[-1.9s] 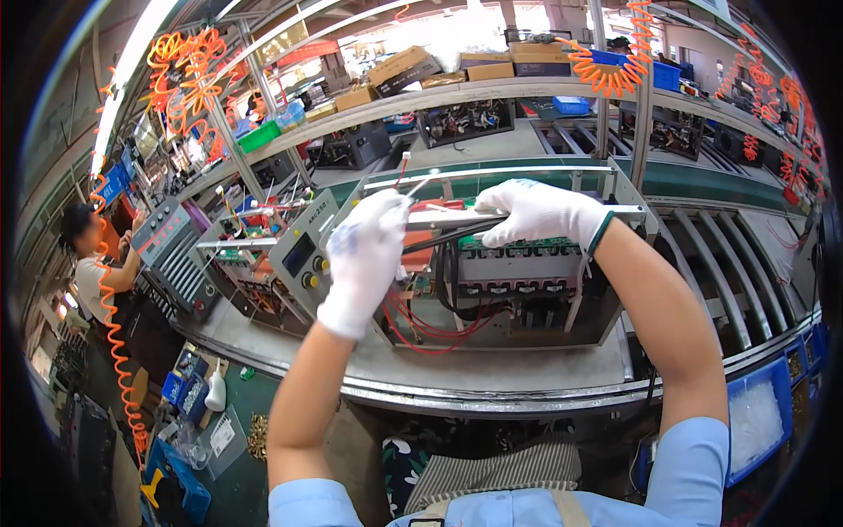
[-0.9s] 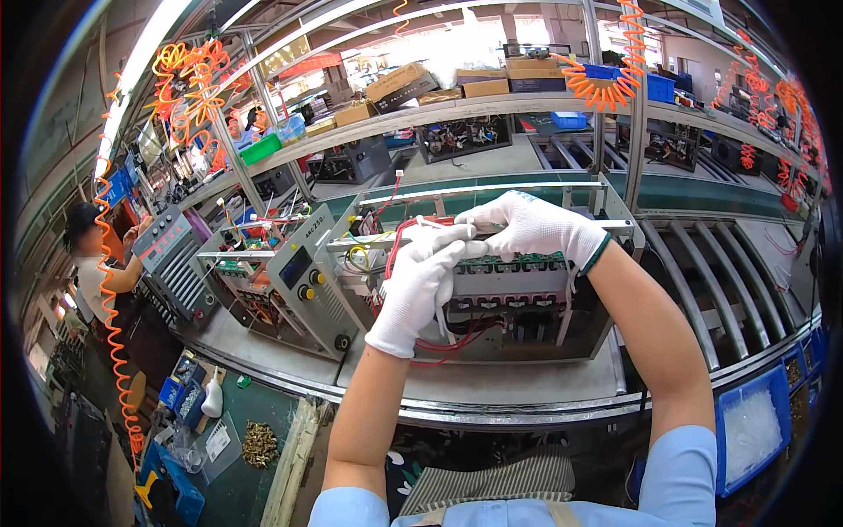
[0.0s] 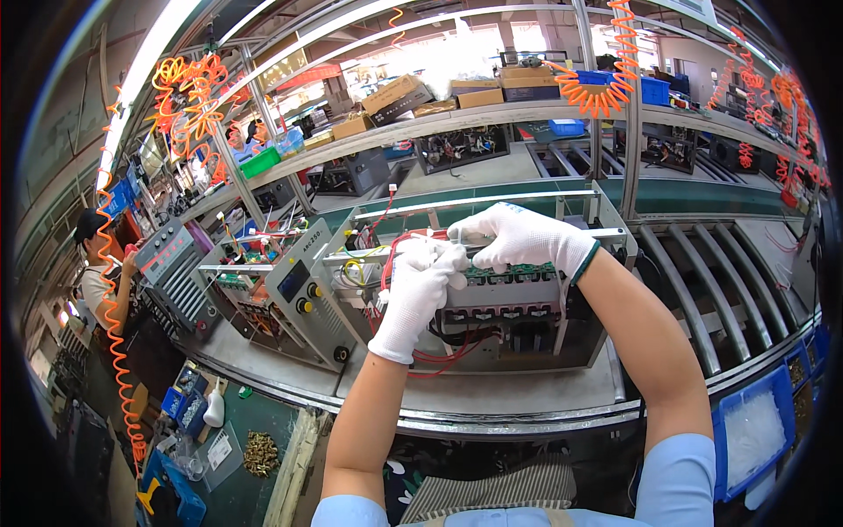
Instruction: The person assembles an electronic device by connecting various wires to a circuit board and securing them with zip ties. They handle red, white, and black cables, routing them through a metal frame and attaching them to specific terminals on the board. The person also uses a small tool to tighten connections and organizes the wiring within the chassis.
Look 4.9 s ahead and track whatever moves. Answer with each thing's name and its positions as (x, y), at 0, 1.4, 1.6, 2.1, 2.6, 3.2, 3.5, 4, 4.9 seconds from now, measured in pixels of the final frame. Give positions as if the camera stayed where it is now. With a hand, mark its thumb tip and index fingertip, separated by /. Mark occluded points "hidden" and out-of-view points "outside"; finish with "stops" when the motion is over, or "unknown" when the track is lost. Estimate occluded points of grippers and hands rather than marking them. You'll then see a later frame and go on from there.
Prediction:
red wire with white connector: (391, 252) (391, 252) (391, 252) (391, 252) (421, 222) (398, 229) (387, 232) (381, 243) (359, 236)
white zip tie: (457, 237) (454, 263) stops
white zip tie: hidden hidden hidden (433, 332) (380, 243) (379, 243) (379, 243) hidden hidden
left hand: (459, 251)/(463, 263) (440, 322)/(452, 317) (463, 375)/(480, 363) (407, 349)/(422, 346) (366, 258)/(372, 251) (377, 265)/(385, 234) (360, 236)/(368, 229) (357, 237)/(362, 239) (338, 264)/(340, 249)
right hand: (481, 267)/(450, 240) (468, 282)/(453, 242) (456, 372)/(446, 356) (458, 309)/(442, 291) (409, 216)/(407, 219) (386, 246)/(400, 249) (402, 235)/(403, 235) (407, 276)/(411, 251) (400, 270)/(406, 250)

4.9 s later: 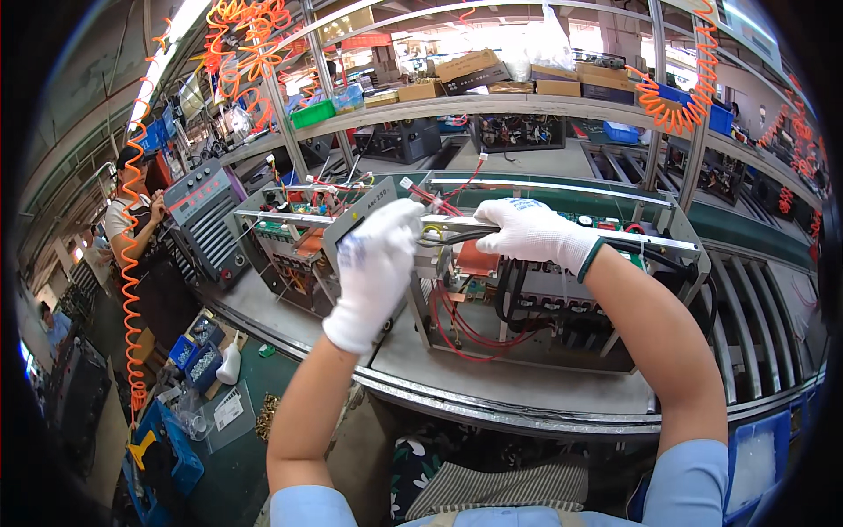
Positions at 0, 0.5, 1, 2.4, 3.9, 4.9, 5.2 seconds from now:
red wire with white connector: (439, 202) (445, 197) (451, 196) (448, 184) (439, 182) hidden hidden
bunch of white zip ties: hidden (443, 342) (436, 328) (441, 306) hidden hidden hidden
white zip tie: hidden (460, 269) (452, 295) (429, 222) hidden (457, 234) (464, 236)
left hand: (419, 227)/(422, 211) (457, 287)/(461, 275) (466, 257)/(473, 253) (458, 224)/(470, 227) (457, 209)/(461, 214) (454, 248)/(463, 211) (451, 246)/(451, 221)

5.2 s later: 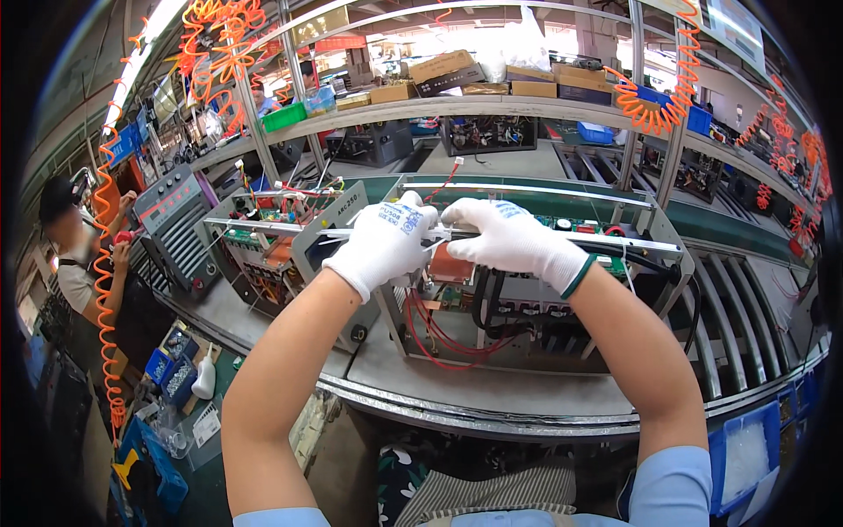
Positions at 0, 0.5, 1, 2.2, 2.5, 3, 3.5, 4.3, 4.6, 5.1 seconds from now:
bunch of white zip ties: hidden hidden hidden hidden hidden (445, 339) (478, 327) (217, 257) (218, 247) (205, 264)
white zip tie: hidden hidden (506, 433) (579, 199) (587, 200) (550, 294) (538, 323) (523, 355) (526, 356) (531, 357)
left hand: (422, 252)/(422, 226) (411, 325)/(417, 309) (474, 448)/(485, 443) (481, 274)/(459, 268) (487, 259)/(475, 279) (450, 249)/(461, 249) (455, 245)/(463, 250) (276, 260)/(274, 261) (279, 260)/(270, 263) (261, 255)/(258, 247)
right hand: (460, 251)/(453, 224) (494, 376)/(488, 318) (539, 430)/(536, 420) (614, 220)/(620, 219) (615, 227)/(622, 225) (581, 320)/(581, 314) (519, 263)/(518, 265) (555, 383)/(545, 378) (551, 384)/(543, 379) (546, 386)/(538, 381)

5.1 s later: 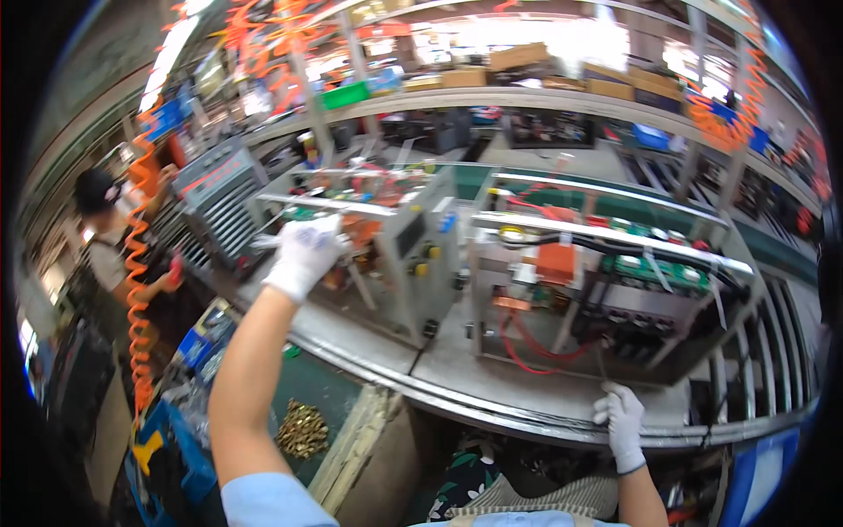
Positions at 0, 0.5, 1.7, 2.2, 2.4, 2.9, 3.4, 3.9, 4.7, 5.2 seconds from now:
orange-red insulating sheet: (557, 262) (557, 262) (617, 440) (593, 439) (627, 462) hidden hidden hidden hidden hidden
bunch of white zip ties: (267, 242) (478, 465) (526, 288) hidden hidden hidden (605, 477) (533, 337) hidden hidden
white zip tie: (602, 365) hidden hidden hidden hidden hidden hidden (643, 282) (610, 276) (588, 272)
left hand: (333, 237)/(330, 228) (485, 430)/(504, 425) (522, 257)/(532, 248) (646, 457)/(685, 445) (686, 449)/(714, 435) (654, 434)/(665, 421) (607, 466)/(627, 452) (556, 251)/(562, 249) (538, 252)/(542, 241) (580, 275)/(578, 267)
right hand: (613, 395)/(605, 389) (569, 466)/(599, 410) (656, 455)/(648, 443) (664, 465)/(648, 457) (688, 486)/(687, 470) unknown

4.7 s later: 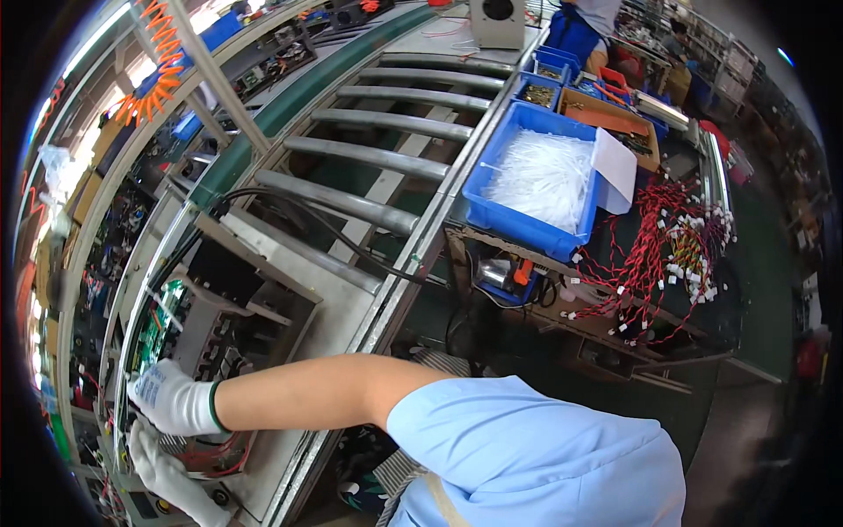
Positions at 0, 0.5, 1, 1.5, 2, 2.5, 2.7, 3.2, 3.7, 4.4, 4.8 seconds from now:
bundle of long red wires: (213, 457) (213, 457) (213, 457) (213, 457) (213, 457) (213, 457) (213, 457) (213, 457) (213, 457) (206, 468) (181, 458)
white zip tie: (155, 392) (153, 405) (159, 405) (164, 421) (167, 414) (170, 407) stops
left hand: (144, 430)/(141, 415) (155, 417)/(152, 409) (165, 404)/(160, 406) (174, 421)/(175, 426) (244, 444)/(233, 431) (314, 445)/(300, 429) (329, 446)/(307, 428) (289, 483)/(285, 475) (257, 480)/(259, 473) (191, 442)/(196, 436) (208, 425)/(207, 419)
right hand: (157, 410)/(145, 386) (168, 389)/(162, 385) (174, 399)/(163, 397) (157, 399)/(154, 403) (251, 457)/(224, 450) (301, 468)/(292, 459) (305, 466)/(301, 462) (288, 426)/(292, 425) (277, 423)/(268, 415) (224, 445)/(208, 413) (225, 415)/(231, 406)

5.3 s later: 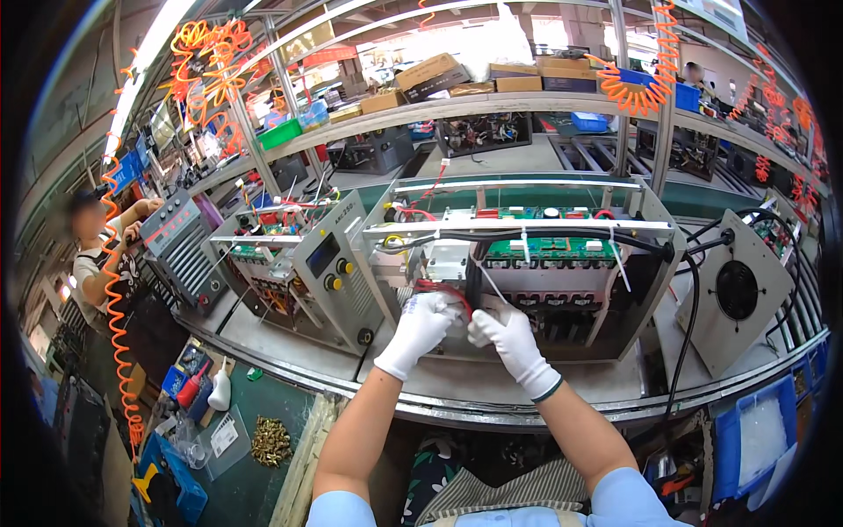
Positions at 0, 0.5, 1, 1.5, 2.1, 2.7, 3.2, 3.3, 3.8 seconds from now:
bundle of long red wires: (454, 294) (463, 298) (477, 331) (474, 322) (463, 306) (452, 310) (452, 310) (452, 310) (479, 308)
left hand: (457, 309)/(464, 306) (457, 304)/(453, 302) (474, 310)/(478, 310) (483, 314)/(473, 319) (475, 319)/(464, 315) (468, 407)/(471, 384) (424, 423)/(431, 410) (409, 398)/(414, 379) (460, 337)/(481, 316)
right hand: (478, 309)/(471, 311) (490, 297)/(486, 297) (502, 305)/(494, 302) (498, 306)/(491, 301) (491, 315)/(487, 315) (473, 412)/(472, 400) (491, 402)/(490, 404) (506, 391)/(507, 393) (488, 351)/(490, 319)

